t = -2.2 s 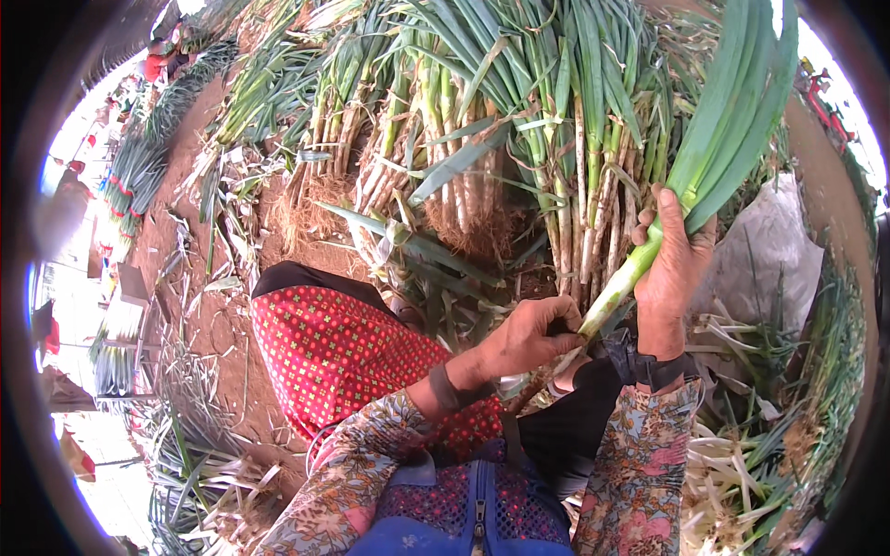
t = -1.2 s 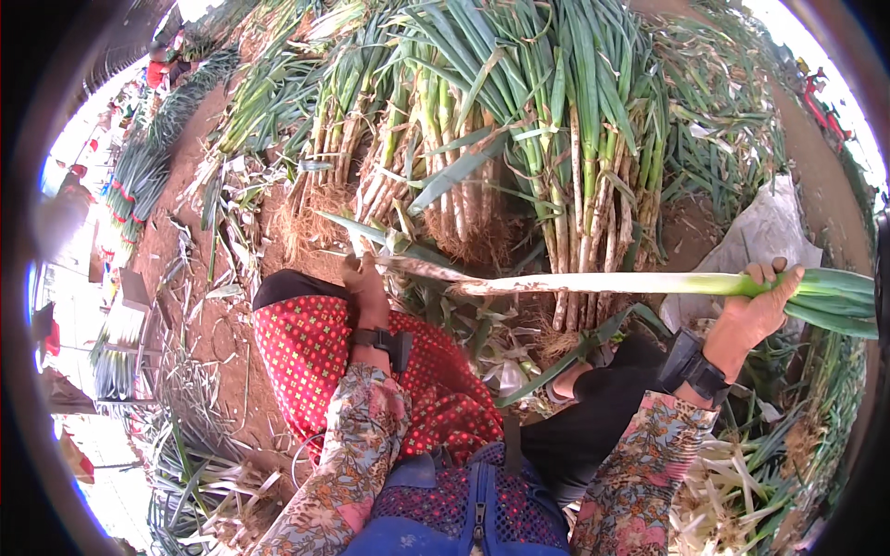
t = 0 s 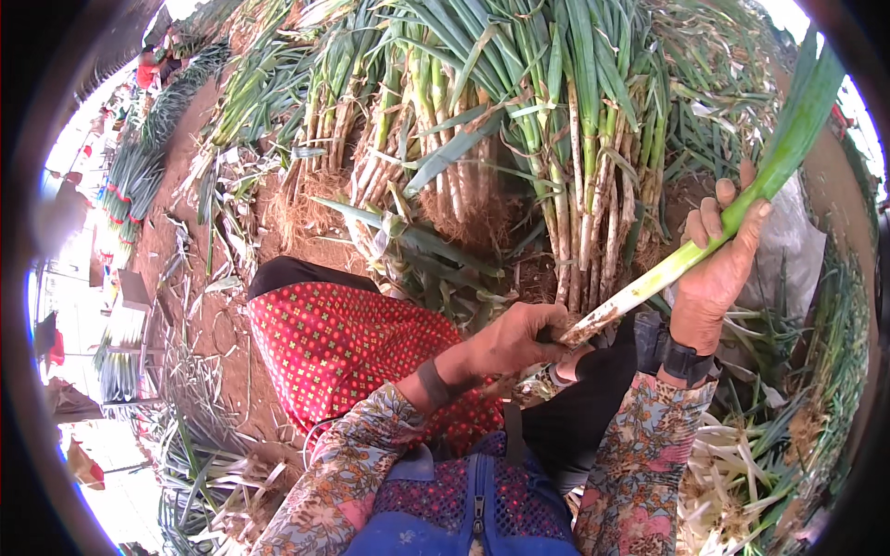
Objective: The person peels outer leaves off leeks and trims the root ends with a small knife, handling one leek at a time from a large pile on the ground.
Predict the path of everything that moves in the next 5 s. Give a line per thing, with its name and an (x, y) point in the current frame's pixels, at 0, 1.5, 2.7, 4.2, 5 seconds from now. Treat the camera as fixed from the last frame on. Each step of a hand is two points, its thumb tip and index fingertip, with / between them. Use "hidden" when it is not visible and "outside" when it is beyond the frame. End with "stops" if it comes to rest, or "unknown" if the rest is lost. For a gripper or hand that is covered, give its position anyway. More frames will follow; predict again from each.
thick leek with long white stalk: (688, 254) (686, 273) (647, 250) (707, 241) (713, 246)
left hand: (567, 354)/(558, 339) (602, 347)/(613, 317) (563, 332)/(563, 307) (557, 315)/(572, 294) (507, 306)/(500, 307)
right hand: (775, 216)/(745, 164) (782, 223)/(747, 161) (679, 180)/(681, 170) (748, 184)/(733, 196) (759, 194)/(749, 201)

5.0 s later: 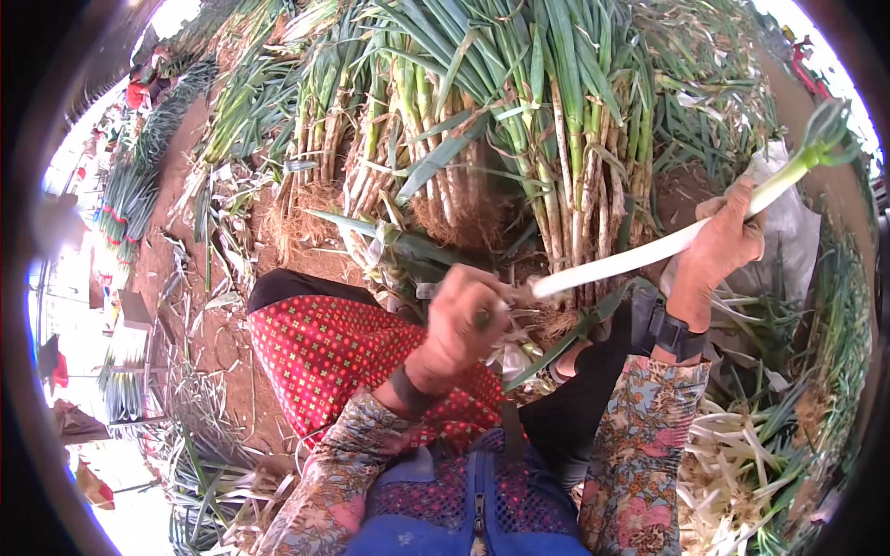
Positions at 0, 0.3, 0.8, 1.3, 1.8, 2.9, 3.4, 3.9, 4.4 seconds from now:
thick leek with long white stalk: (702, 232) (723, 246) (705, 245) (720, 261) (785, 286) hidden hidden hidden hidden
leek with bent green leaf: hidden hidden hidden hidden hidden (584, 149) (558, 233) (585, 245) (600, 249)
left hand: (500, 305)/(493, 306) (477, 277)/(475, 255) (548, 314)/(553, 296) (535, 294)/(544, 297) (504, 270)/(511, 265) (526, 196)/(549, 213) (543, 300)/(547, 290) (575, 267)/(573, 246) (571, 316)/(581, 300)
right hand: (744, 176)/(735, 185) (776, 203)/(764, 211) (754, 187)/(748, 194) (774, 210)/(771, 206) (820, 231)/(824, 230) (585, 213)/(587, 210) (582, 202)/(574, 200) (598, 181)/(604, 162) (620, 164)/(632, 157)

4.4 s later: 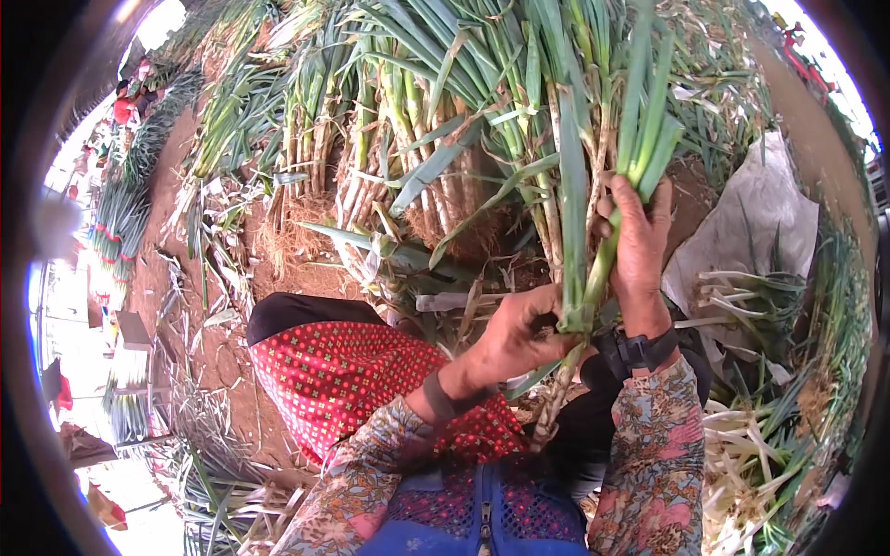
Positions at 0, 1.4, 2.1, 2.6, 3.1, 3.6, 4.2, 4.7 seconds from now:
leek with bent green leaf: (602, 267) (588, 260) (613, 256) (646, 261) (644, 257) (653, 257) (631, 232) (607, 260)
left hand: (573, 335)/(583, 319) (562, 318)/(569, 300) (515, 273)/(514, 271) (457, 259)/(447, 239) (555, 312)/(555, 306) (354, 252)/(352, 256) (541, 331)/(545, 316) (498, 274)/(498, 274)
right hand: (622, 177)/(633, 168) (615, 189)/(617, 178) (659, 184)/(664, 177) (704, 191)/(706, 185) (683, 195)/(692, 193) (751, 224)/(750, 228) (642, 187)/(648, 187) (593, 225)/(613, 220)

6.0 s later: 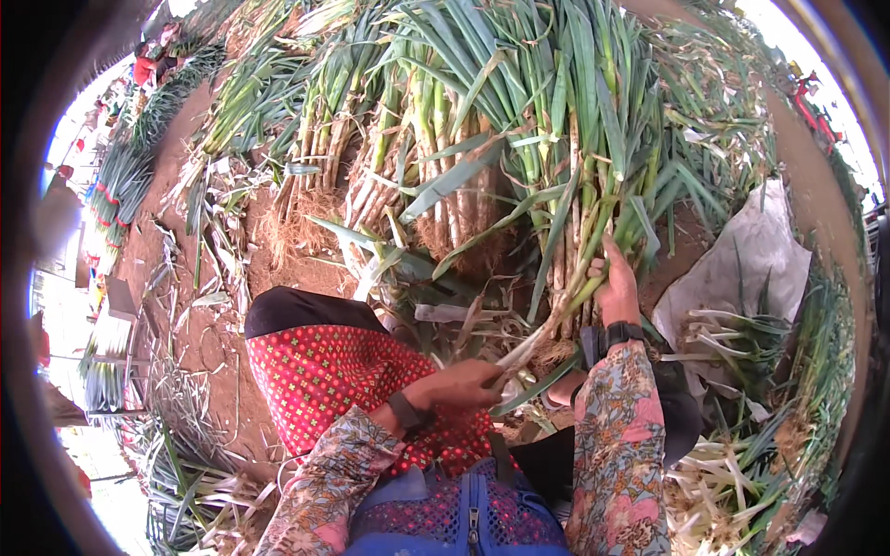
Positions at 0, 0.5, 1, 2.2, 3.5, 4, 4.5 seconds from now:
leek with bent green leaf: (595, 282) (599, 281) (638, 291) (637, 319) (630, 322) (635, 324) (646, 328)
slender leek: (595, 239) (584, 234) (630, 265) (629, 299) (619, 300) (629, 298) (636, 304)
left hand: (507, 391)/(503, 378) (582, 276)/(577, 256) (519, 289)/(512, 289) (603, 329)/(613, 297) (500, 341)/(502, 333) (556, 349)/(575, 324) (514, 307)/(519, 288)
right hand: (606, 236)/(603, 235) (587, 235)/(587, 224) (652, 224)/(662, 219) (654, 253)/(636, 243) (649, 247)/(634, 245) (664, 247)/(653, 246) (681, 255)/(668, 251)

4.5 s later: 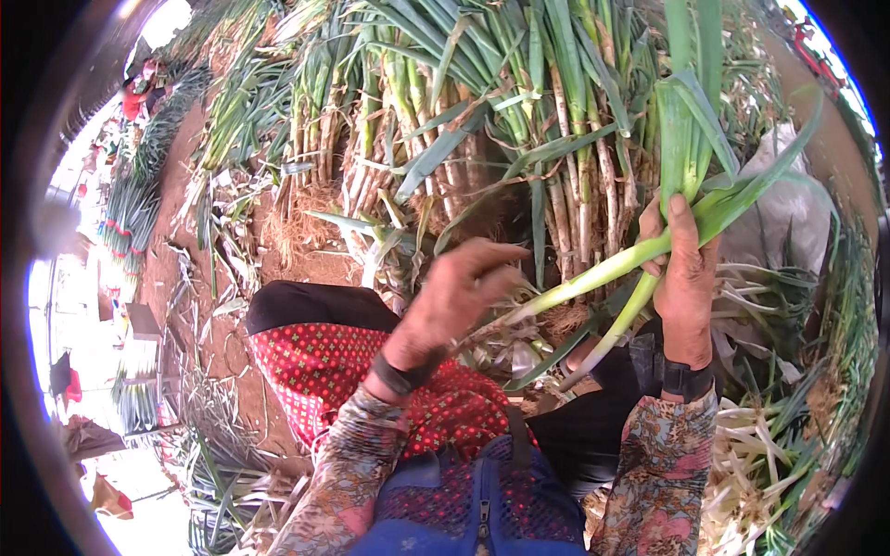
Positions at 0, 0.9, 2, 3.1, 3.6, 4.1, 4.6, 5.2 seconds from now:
leek with bent green leaf: (647, 285) (613, 319) (669, 294) (633, 275) (643, 267) (692, 269) (659, 265) (647, 272)
slender leek: (633, 257) (601, 315) (663, 280) (616, 269) (615, 250) (668, 238) (643, 227) (636, 239)
left hand: (504, 274)/(508, 253) (569, 332)/(576, 338) (568, 336)/(573, 310) (559, 352)/(543, 333) (531, 340)/(535, 327) (502, 290)/(497, 246) (552, 314)/(556, 295) (565, 355)/(554, 338)
right hand: (676, 195)/(663, 194) (625, 257)/(600, 233) (727, 205)/(704, 191) (654, 180)/(653, 174) (674, 173)/(674, 170) (741, 190)/(729, 197) (667, 196)/(671, 168) (646, 194)/(665, 163)

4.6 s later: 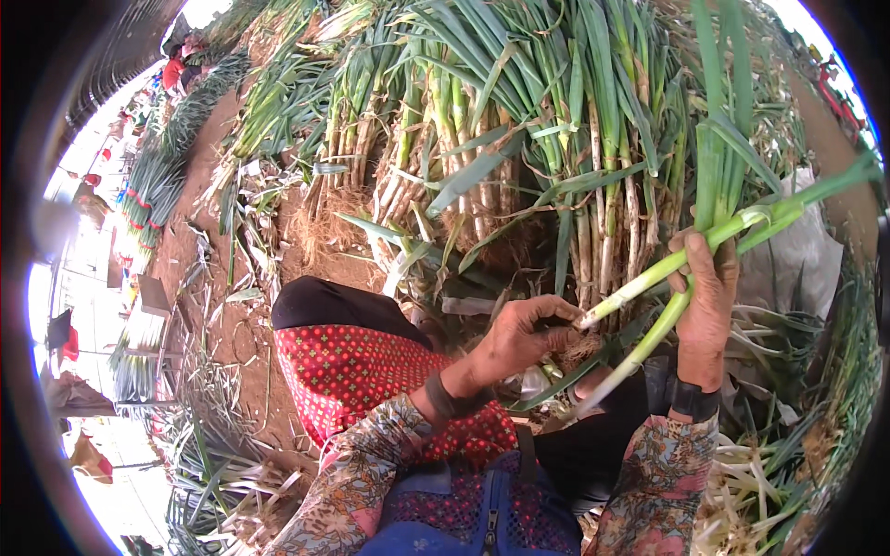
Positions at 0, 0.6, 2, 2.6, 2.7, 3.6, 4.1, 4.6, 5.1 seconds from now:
leek with bent green leaf: (679, 302) (667, 307) (695, 300) (688, 304) (689, 305) (679, 320) (695, 316) (729, 327) (708, 280)
slender leek: (667, 265) (660, 276) (675, 284) (668, 292) (670, 292) (678, 306) (693, 298) (721, 316) (684, 277)
left hand: (575, 338)/(581, 321) (583, 378)/(575, 361) (561, 346)/(570, 332) (564, 363)/(577, 344) (568, 365)/(583, 346) (529, 310)/(541, 310) (432, 244)/(436, 254) (429, 247)/(423, 247) (569, 328)/(567, 306)
right hand: (693, 239)/(698, 214) (674, 235)/(693, 208) (731, 230)/(728, 214) (723, 237)/(721, 221) (723, 238)/(723, 225) (757, 239)/(737, 221) (803, 270)/(785, 259) (831, 302)/(817, 300) (781, 236)/(768, 235)

